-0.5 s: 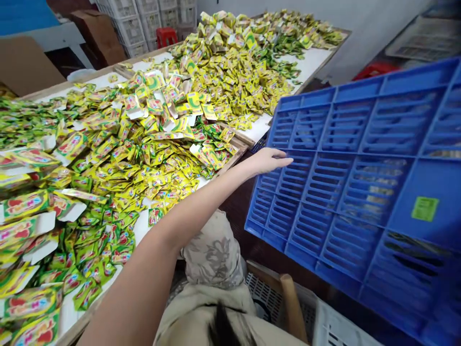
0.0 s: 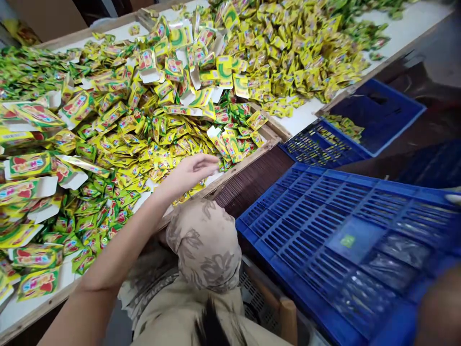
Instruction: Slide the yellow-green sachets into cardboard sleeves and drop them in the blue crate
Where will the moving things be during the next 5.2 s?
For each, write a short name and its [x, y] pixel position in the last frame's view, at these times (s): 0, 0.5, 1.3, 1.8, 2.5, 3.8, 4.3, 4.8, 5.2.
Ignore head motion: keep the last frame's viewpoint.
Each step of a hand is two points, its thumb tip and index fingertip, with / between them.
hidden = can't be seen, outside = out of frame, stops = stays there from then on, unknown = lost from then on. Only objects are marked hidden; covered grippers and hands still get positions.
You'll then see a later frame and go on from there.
empty blue plastic crate: hidden hidden [304, 219] [286, 214] stops
small bunch of yellow-green sachets: hidden hidden hidden hidden [160, 203] [151, 209] [158, 199] [234, 140] [201, 151]
yellow-green cardboard sleeve: hidden [231, 147] [231, 147] [231, 147] [231, 147] [231, 147] [231, 147] [210, 147] [192, 146]
left hand: [219, 166]/[220, 162] [182, 188]/[180, 184] [172, 212]/[171, 204] [147, 226]/[151, 218] [163, 207]/[156, 201] [152, 204]/[150, 201] [151, 200]/[152, 195] unknown

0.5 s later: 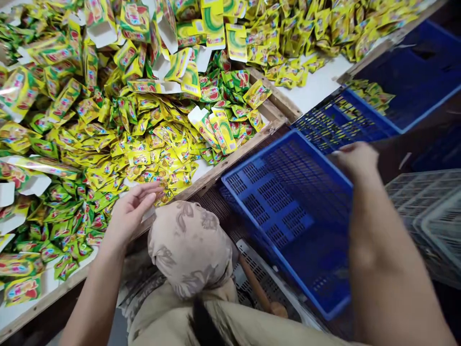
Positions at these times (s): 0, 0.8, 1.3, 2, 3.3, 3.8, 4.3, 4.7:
empty blue plastic crate: hidden [306, 214] [285, 214] stops
small bunch of yellow-green sachets: hidden hidden hidden [142, 203] [126, 216] [133, 204] [225, 127] [177, 145]
yellow-green cardboard sleeve: [223, 132] [223, 132] [223, 132] [223, 132] [223, 132] [223, 132] [196, 134] [172, 136]
left hand: [157, 193]/[159, 185] [146, 222]/[150, 209] [120, 237]/[128, 225] [146, 207]/[138, 202] [127, 211]/[127, 206] [125, 206]/[128, 199] unknown

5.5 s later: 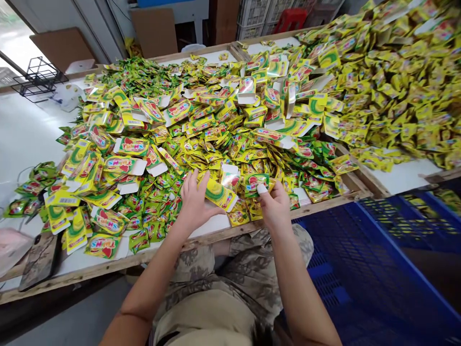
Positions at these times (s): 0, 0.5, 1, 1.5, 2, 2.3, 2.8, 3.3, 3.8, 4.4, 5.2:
small bunch of yellow-green sachets: [257, 183] [236, 201] [263, 206] [235, 196] [229, 195] [219, 192] [212, 195] hidden hidden hidden hidden
yellow-green cardboard sleeve: [220, 196] [209, 190] [222, 200] [217, 210] [217, 211] [215, 213] [212, 215] [211, 215] [211, 214] [207, 215] [210, 219]
left hand: [226, 211]/[210, 174] [230, 209]/[232, 202] [221, 210]/[222, 192] [221, 218]/[221, 206] [218, 217]/[220, 210] [212, 214]/[215, 206] [214, 216]/[215, 203] [216, 217]/[215, 204] [214, 219]/[213, 206] [216, 222]/[211, 206] [201, 205]/[213, 202]
right hand: [258, 184]/[261, 180] [235, 204]/[238, 196] [262, 204]/[264, 200] [234, 200]/[234, 192] [230, 201]/[225, 197] [228, 195]/[224, 188] [227, 196]/[213, 191] [224, 201]/[214, 202] [226, 196]/[214, 194] [216, 211]/[205, 211] [211, 211]/[216, 206]

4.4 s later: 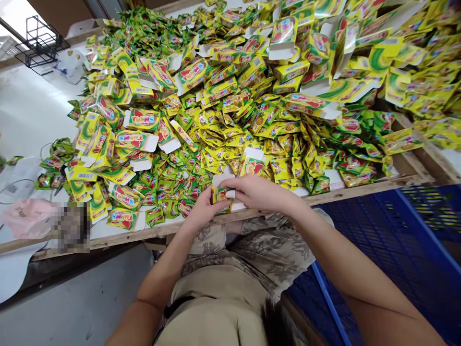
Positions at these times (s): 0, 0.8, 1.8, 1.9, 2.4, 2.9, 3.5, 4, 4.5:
yellow-green cardboard sleeve: [223, 195] [227, 199] [228, 201] [227, 200] [229, 200] [228, 202] [230, 199] [233, 201] [357, 248]
left hand: [231, 202]/[227, 186] [217, 184]/[229, 182] [226, 193]/[218, 191] [226, 200]/[220, 191] [225, 198]/[220, 191] [225, 197]/[222, 192] [227, 198]/[226, 192] [226, 202]/[230, 195] [230, 190]/[229, 182]
right hand: [232, 192]/[219, 191] [228, 192]/[233, 186] [226, 191]/[234, 188] [227, 191]/[234, 189] [237, 190]/[232, 192] [233, 193]/[230, 192] [236, 190]/[232, 190] [241, 196]/[233, 193] [341, 196]/[333, 195]

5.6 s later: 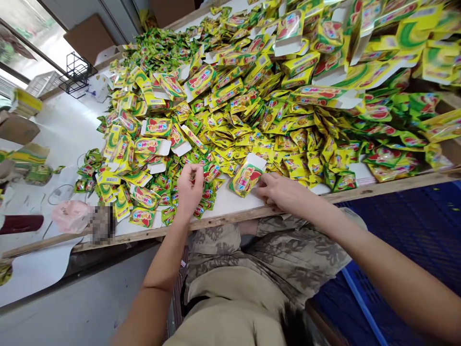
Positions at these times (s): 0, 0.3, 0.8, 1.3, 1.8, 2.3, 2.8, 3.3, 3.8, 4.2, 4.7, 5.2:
yellow-green cardboard sleeve: [247, 176] [247, 176] [247, 176] [247, 176] [247, 176] [247, 176] [247, 176] [254, 173] [248, 187] [250, 189] [248, 186] [241, 191]
small bunch of yellow-green sachets: hidden [256, 177] [234, 183] [234, 190] [236, 186] [239, 188] [246, 195] [297, 176] [275, 172] [261, 169] [253, 174] hidden
left hand: [203, 169]/[204, 173] [216, 171]/[214, 178] [221, 177]/[222, 184] [236, 192]/[231, 185] [241, 191]/[232, 188] [244, 195]/[239, 190] [234, 189]/[231, 194] [256, 187]/[246, 168] [250, 198]/[242, 177] [252, 199]/[244, 179] [254, 200]/[241, 179] [249, 195]/[242, 185]
right hand: [267, 194]/[262, 199] [257, 178]/[262, 180] [236, 183]/[244, 179] [237, 189]/[239, 182] [245, 183]/[244, 178] [246, 184]/[251, 172] [246, 192]/[250, 193] [283, 171]/[296, 168] [258, 173]/[268, 170] [247, 175]/[254, 166] [257, 177]/[252, 171] [250, 182]/[235, 186]

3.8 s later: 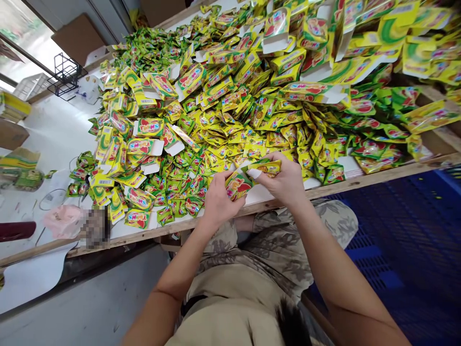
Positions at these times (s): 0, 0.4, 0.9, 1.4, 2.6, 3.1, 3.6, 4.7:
yellow-green cardboard sleeve: [238, 184] [240, 186] [239, 183] [232, 188] [228, 186] [228, 190] [225, 188] [231, 190]
small bunch of yellow-green sachets: [265, 168] [252, 166] [245, 171] hidden hidden hidden hidden hidden
left hand: [242, 195]/[234, 174] [245, 196]/[236, 176] [247, 197]/[234, 177] [241, 192]/[235, 182] [236, 190]/[231, 179] [225, 177]/[221, 176] [225, 181]/[221, 177] [226, 187]/[223, 182]
right hand: [249, 170]/[259, 166] [238, 172]/[245, 163] [249, 174]/[243, 168] [242, 179]/[228, 184] [233, 182]/[236, 175] [230, 179]/[231, 177] [224, 181]/[228, 178] [230, 181]/[231, 182]

